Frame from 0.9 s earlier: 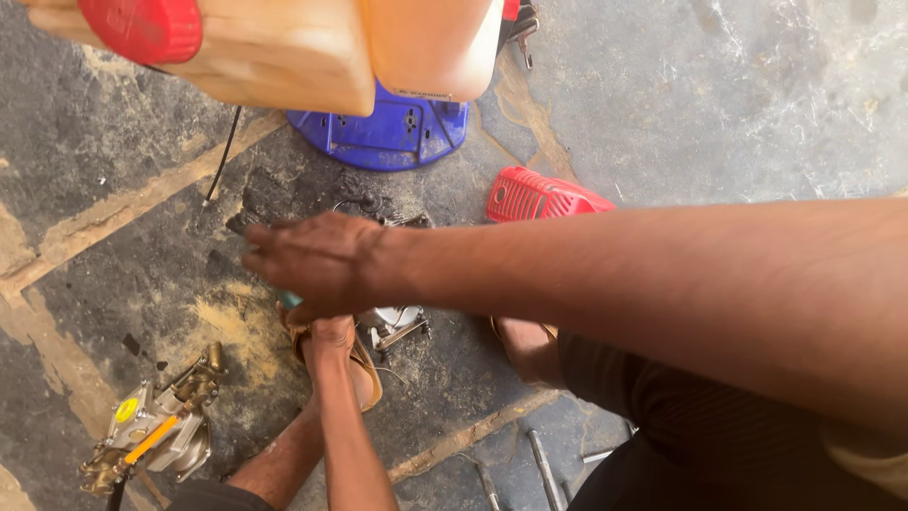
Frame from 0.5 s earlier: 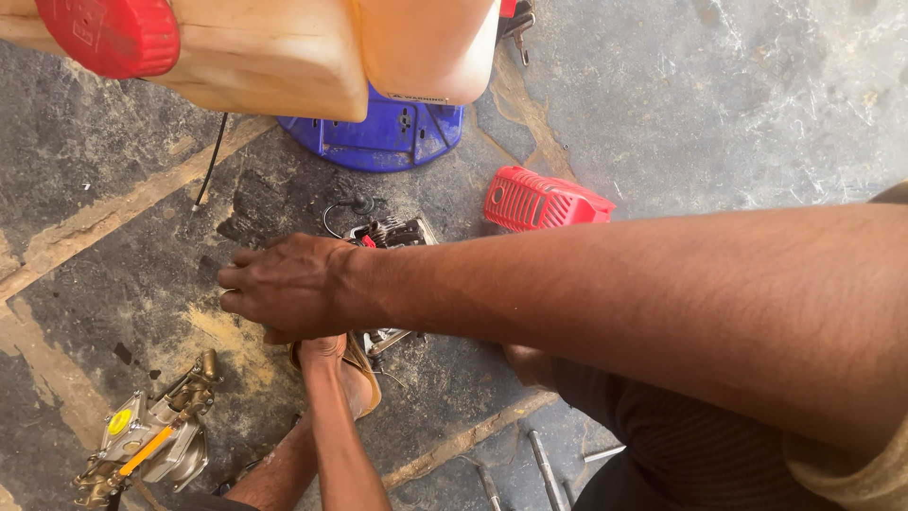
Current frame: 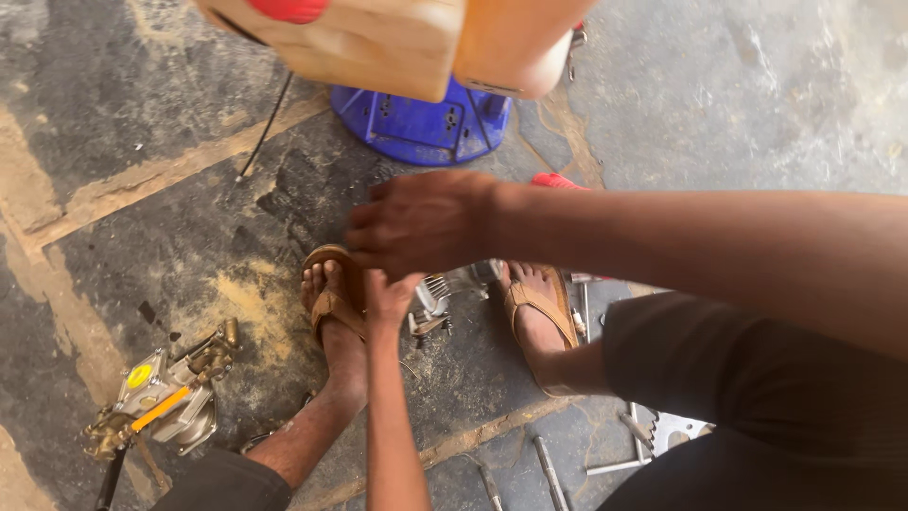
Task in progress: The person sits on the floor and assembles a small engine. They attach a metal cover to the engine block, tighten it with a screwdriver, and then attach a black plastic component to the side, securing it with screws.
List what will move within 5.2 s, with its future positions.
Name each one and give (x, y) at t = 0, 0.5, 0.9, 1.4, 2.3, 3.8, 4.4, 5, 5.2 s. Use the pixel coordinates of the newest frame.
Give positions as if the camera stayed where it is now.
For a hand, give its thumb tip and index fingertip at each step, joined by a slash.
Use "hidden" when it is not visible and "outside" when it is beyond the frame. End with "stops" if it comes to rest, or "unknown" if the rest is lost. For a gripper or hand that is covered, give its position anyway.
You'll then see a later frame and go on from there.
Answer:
small metal engine block: (430, 294) (461, 262) (461, 257) (459, 258) (452, 251) (451, 247) stops
green T-handle screwdriver: hidden hidden hidden (462, 234) (425, 227) (424, 217) (423, 216) (413, 221) (441, 229)
left hand: (424, 273)/(410, 234) (461, 247)/(440, 207) (475, 241)/(439, 207) (474, 250)/(441, 218) (467, 242)/(429, 213) stops
right hand: (409, 257)/(383, 244) (467, 243)/(444, 222) (435, 241)/(449, 214) (476, 227)/(457, 225) (452, 213)/(410, 208) (417, 237)/(401, 209) (415, 226)/(399, 207) (425, 246)/(392, 212) (388, 202)/(385, 185)

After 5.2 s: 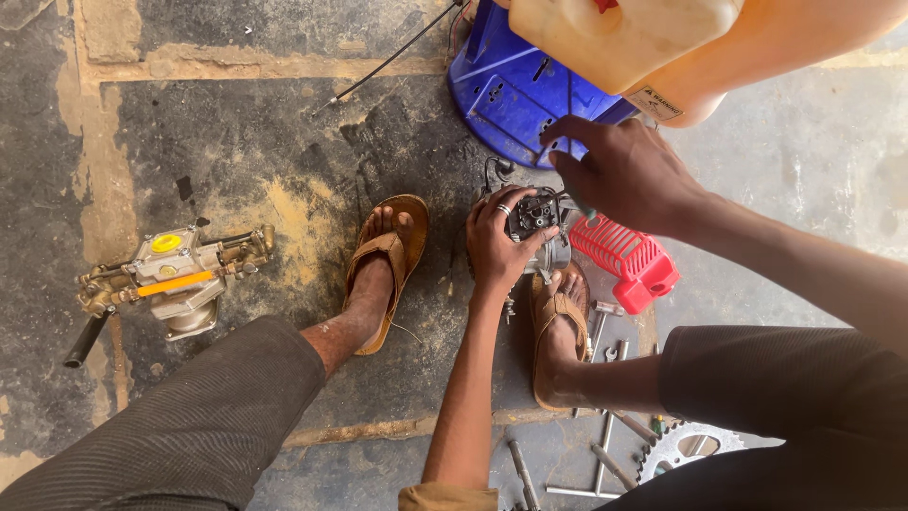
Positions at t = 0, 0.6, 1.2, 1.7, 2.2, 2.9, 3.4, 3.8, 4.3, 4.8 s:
small metal engine block: (536, 229) (536, 227) (525, 224) (527, 227) (524, 219) (530, 215) (536, 213) (525, 210) (523, 221) (520, 220)
green T-handle screwdriver: (580, 203) (562, 187) (565, 191) (577, 192) (579, 174) (659, 164) (645, 158) hidden hidden hidden
left hand: (557, 228)/(531, 192) (556, 224)/(530, 190) (548, 235)/(509, 175) (526, 250)/(468, 199) (527, 245)/(465, 208) (555, 245)/(490, 195) (557, 239)/(489, 192) (531, 234)/(470, 196) (520, 244)/(467, 204) (521, 243)/(465, 205)
right hand: (550, 163)/(544, 150) (556, 203)/(540, 166) (574, 216)/(549, 175) (564, 158)/(552, 161) (591, 208)/(560, 159) (684, 206)/(674, 157) (651, 215)/(643, 175) (570, 212)/(551, 179) (547, 162)/(542, 147) (537, 176)/(547, 158)

